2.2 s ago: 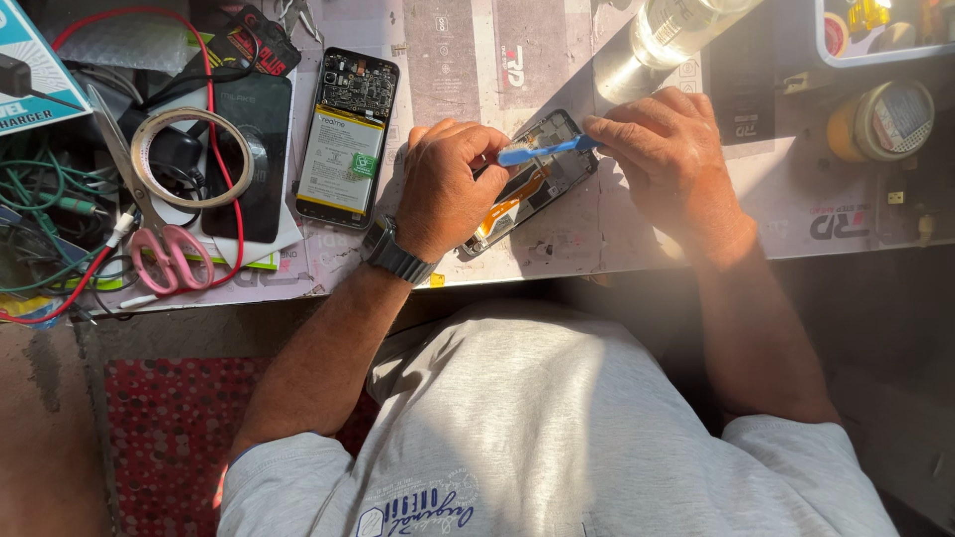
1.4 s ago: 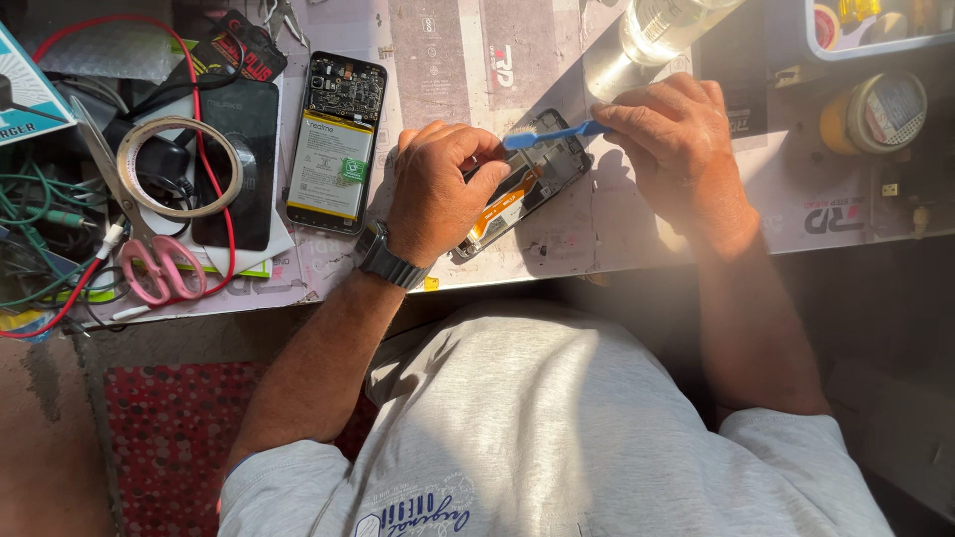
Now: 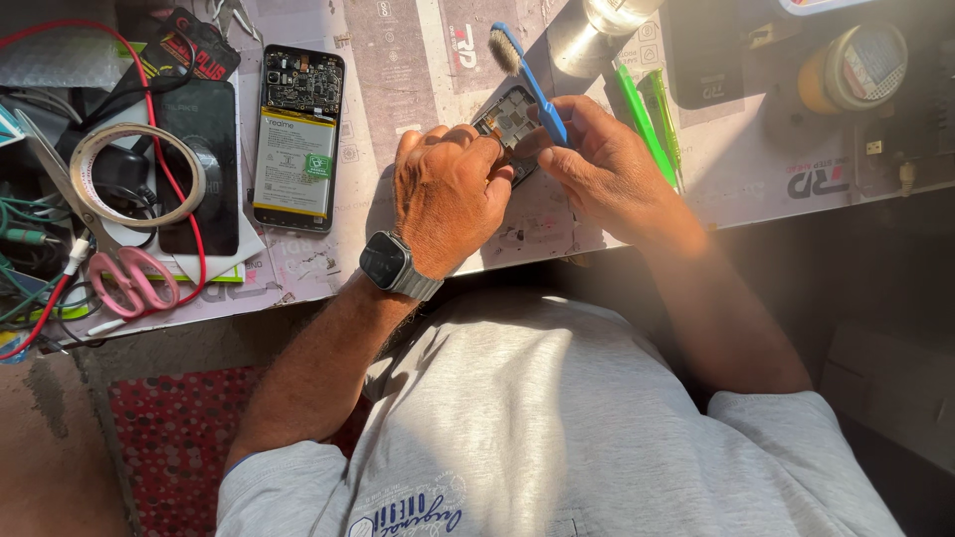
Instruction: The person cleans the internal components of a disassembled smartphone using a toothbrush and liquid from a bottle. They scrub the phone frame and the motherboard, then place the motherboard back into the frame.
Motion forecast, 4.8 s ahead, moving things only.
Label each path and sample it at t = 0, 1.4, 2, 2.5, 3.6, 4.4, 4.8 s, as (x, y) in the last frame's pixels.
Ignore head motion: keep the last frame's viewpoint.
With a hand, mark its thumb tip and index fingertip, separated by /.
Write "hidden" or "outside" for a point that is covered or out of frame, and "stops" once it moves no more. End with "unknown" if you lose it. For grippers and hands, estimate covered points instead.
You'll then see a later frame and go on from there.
blue toothbrush: (543, 104) (561, 185) (598, 174) (557, 240) (553, 208) (566, 197) (560, 187)
phone frame with orange flex cables: (500, 142) (476, 176) (491, 161) (502, 155) (500, 148) (501, 154) (497, 142)
left hand: (507, 168)/(495, 165) (448, 252)/(420, 199) (469, 224)/(466, 222) (480, 220)/(479, 215) (477, 214)/(477, 216) (479, 213)/(480, 217) (479, 207)/(482, 208)
right hand: (550, 156)/(540, 122) (584, 203)/(573, 178) (610, 192)/(607, 166) (589, 255)/(577, 230) (589, 196)/(564, 186) (592, 193)/(576, 183) (596, 186)/(571, 171)

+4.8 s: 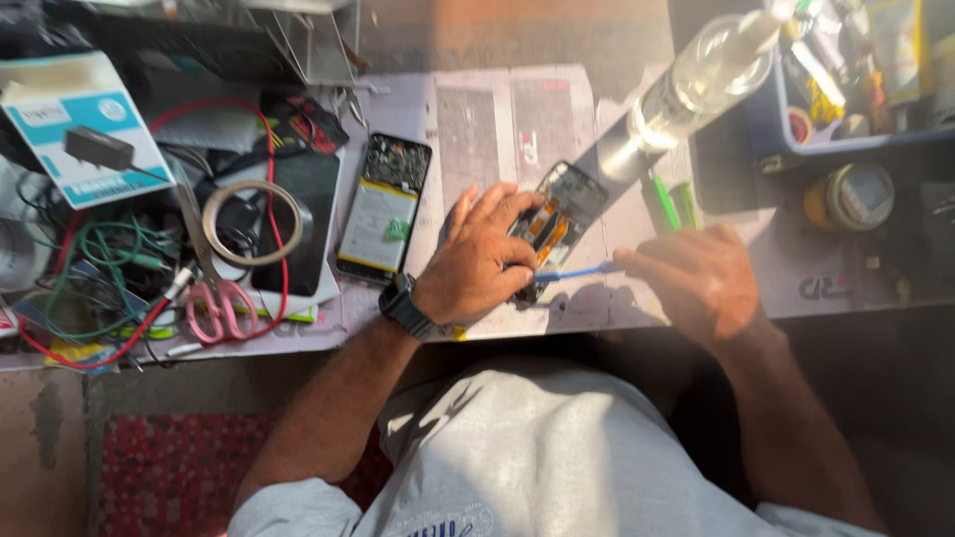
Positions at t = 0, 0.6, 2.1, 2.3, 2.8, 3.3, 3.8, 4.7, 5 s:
blue toothbrush: (604, 268) (608, 272) (596, 282) (598, 279) (613, 272) (607, 280) (667, 228) (604, 319) (600, 308)
phone frame with orange flex cables: (552, 227) (556, 228) (553, 230) (551, 233) (557, 231) (558, 231) (554, 235) (550, 247) (551, 244)
left hand: (531, 278)/(532, 280) (534, 281)/(537, 278) (531, 284)/(530, 285) (529, 284)/(528, 287) (534, 281)/(535, 285) (535, 284)/(535, 286) (529, 285)/(530, 280) (495, 307)/(502, 274) (491, 303)/(505, 271)
right hand: (635, 271)/(616, 256) (639, 270)/(621, 259) (627, 284)/(608, 267) (630, 281)/(610, 267) (642, 277)/(620, 266) (641, 280)/(618, 267) (679, 239)/(679, 221) (619, 323)/(613, 302) (608, 315)/(607, 294)

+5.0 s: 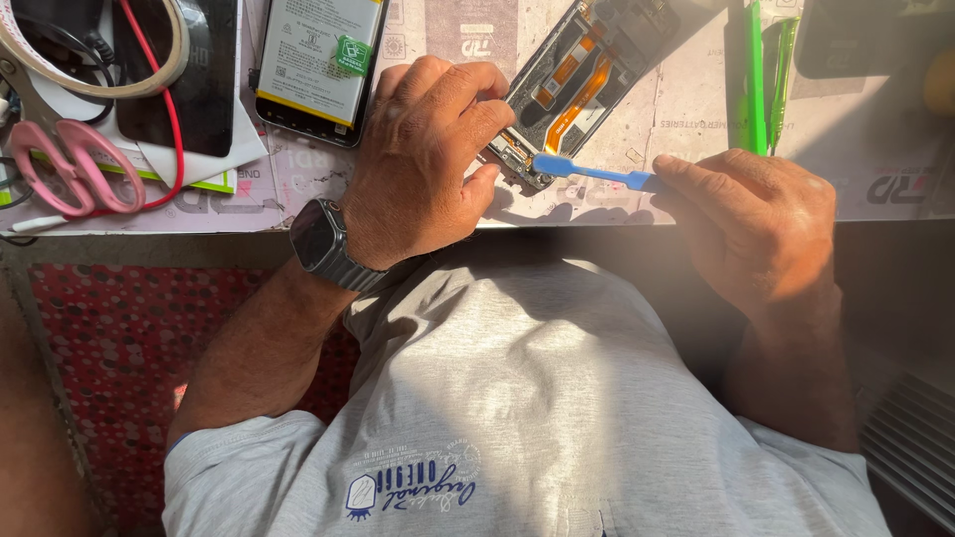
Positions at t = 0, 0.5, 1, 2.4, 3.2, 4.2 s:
blue toothbrush: (636, 180) (596, 145) (601, 139) (704, 19) (744, 9) outside
phone frame with orange flex cables: (579, 78) (580, 76) (575, 76) (571, 60) stops
left hand: (483, 161)/(507, 115) (495, 163)/(502, 41) (497, 166)/(493, 29) (499, 147)/(453, 148) (499, 88)/outside (593, 129)/outside
right hand: (644, 192)/(651, 162) (618, 163)/(622, 137) (632, 142)/(638, 115) (693, 54)/(708, 24) (718, 59)/(750, 23) (704, 30)/(729, 8)

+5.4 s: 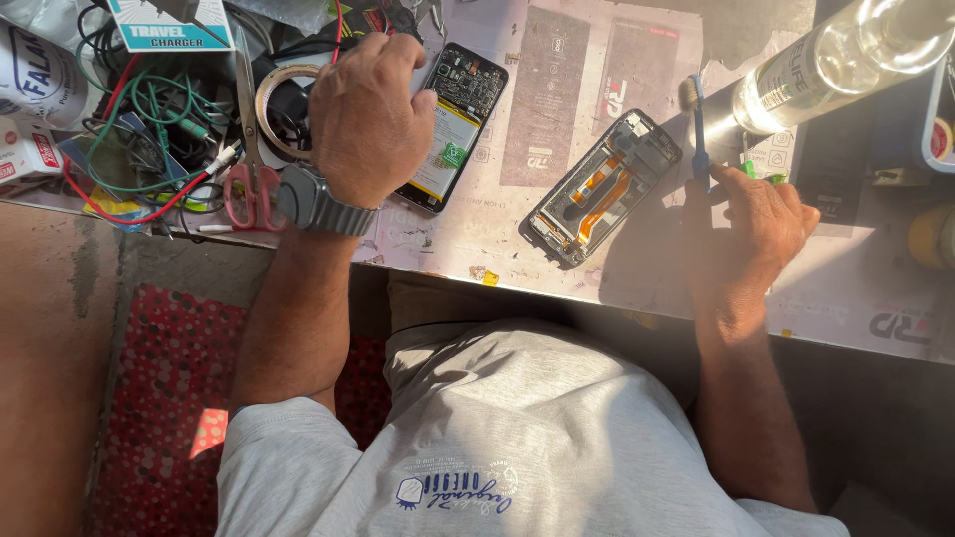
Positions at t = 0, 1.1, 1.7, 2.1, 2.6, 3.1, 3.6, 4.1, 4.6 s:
green-handled blade tool: (749, 172) (749, 172) (769, 167) (555, 146) (531, 148) stops
left hand: (421, 90)/(409, 63) (475, 167)/(441, 117) (482, 173)/(442, 94) (483, 174)/(448, 101) (484, 177)/(448, 99) (485, 175)/(447, 101) (487, 174)/(449, 97) (493, 170)/(453, 108) (496, 166)/(455, 113)
right hand: (697, 187)/(709, 177) (813, 233)/(837, 212) (778, 202)/(782, 187) (592, 184)/(582, 155) (564, 178)/(558, 157) (555, 165)/(549, 151) (556, 167)/(552, 153) (551, 167)/(547, 152) (546, 161)/(545, 146)

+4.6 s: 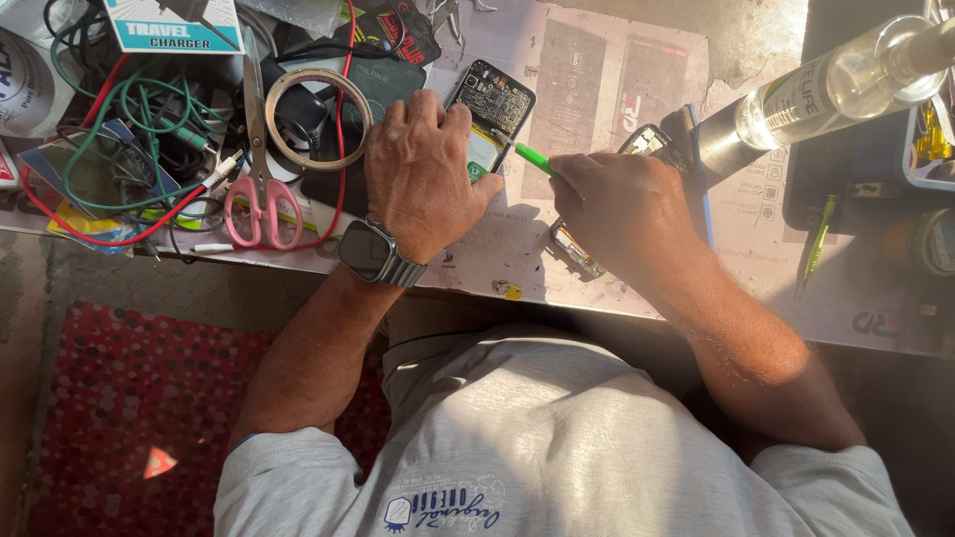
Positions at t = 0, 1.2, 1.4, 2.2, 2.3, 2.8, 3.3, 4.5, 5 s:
phone motherboard: (497, 98) (479, 82) (516, 71) (617, 184) (616, 182) (623, 168) (621, 169) (601, 138) (601, 139)
green-handled blade tool: (548, 166) (678, 204) (749, 241) (768, 255) stops
left hand: (499, 181)/(457, 126) (463, 86)/(467, 90) (465, 87)/(474, 85) (594, 191)/(585, 196) (594, 189)/(583, 195) (604, 168)/(601, 169) (617, 126)/(656, 141) (561, 76)/(627, 104) (568, 74)/(629, 106)
right hand: (556, 179)/(553, 164) (690, 239)/(701, 218) (748, 260)/(762, 244) (636, 223)/(629, 184) (635, 220)/(623, 187) (643, 203)/(632, 184) (644, 202)/(623, 177) (676, 183)/(674, 165) (665, 184)/(668, 166)

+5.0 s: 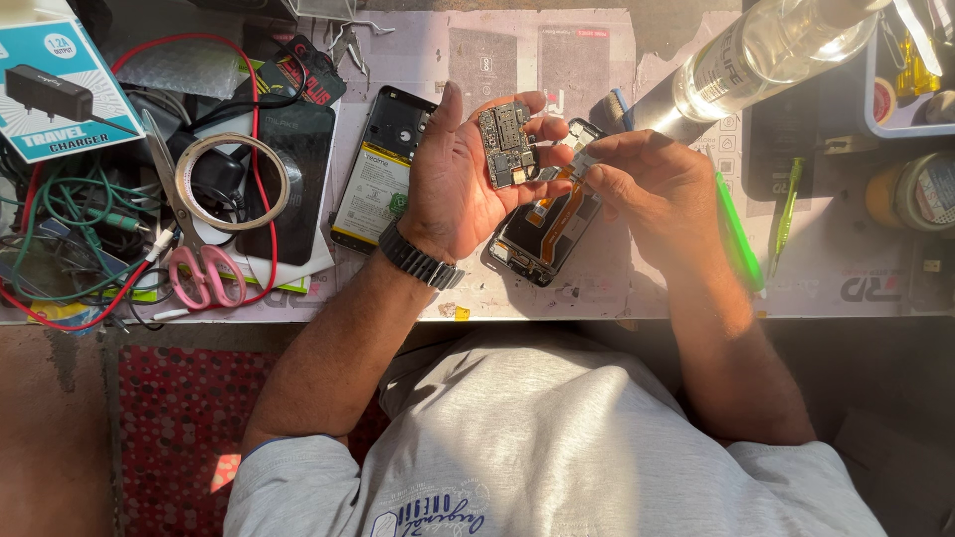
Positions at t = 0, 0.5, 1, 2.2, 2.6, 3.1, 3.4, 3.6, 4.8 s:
phone motherboard: (507, 143) (505, 144) (505, 156) (502, 159) (499, 149) (513, 154) (509, 162) stops
clear spray bottle: (767, 52) (767, 52) (767, 52) (744, 45) (771, 78) (668, 279) (636, 245) (604, 231) (614, 185)
small metal shield plate: (582, 164) (614, 152) hidden hidden hidden hidden hidden hidden hidden
left hand: (444, 90)/(541, 98) (447, 82)/(539, 96) (450, 88)/(544, 108) (452, 95)/(542, 113) (450, 90)/(542, 113) (459, 86)/(561, 109) (455, 88)/(558, 107) (456, 91)/(557, 113) (473, 92)/(566, 119)
right hand: (592, 173)/(594, 152) (611, 172)/(638, 166) (716, 59)/outside (661, 58)/outside (763, 96)/outside (732, 281)/(717, 84) (595, 257)/(647, 136) (570, 261)/(591, 168) (585, 211)/(608, 107)

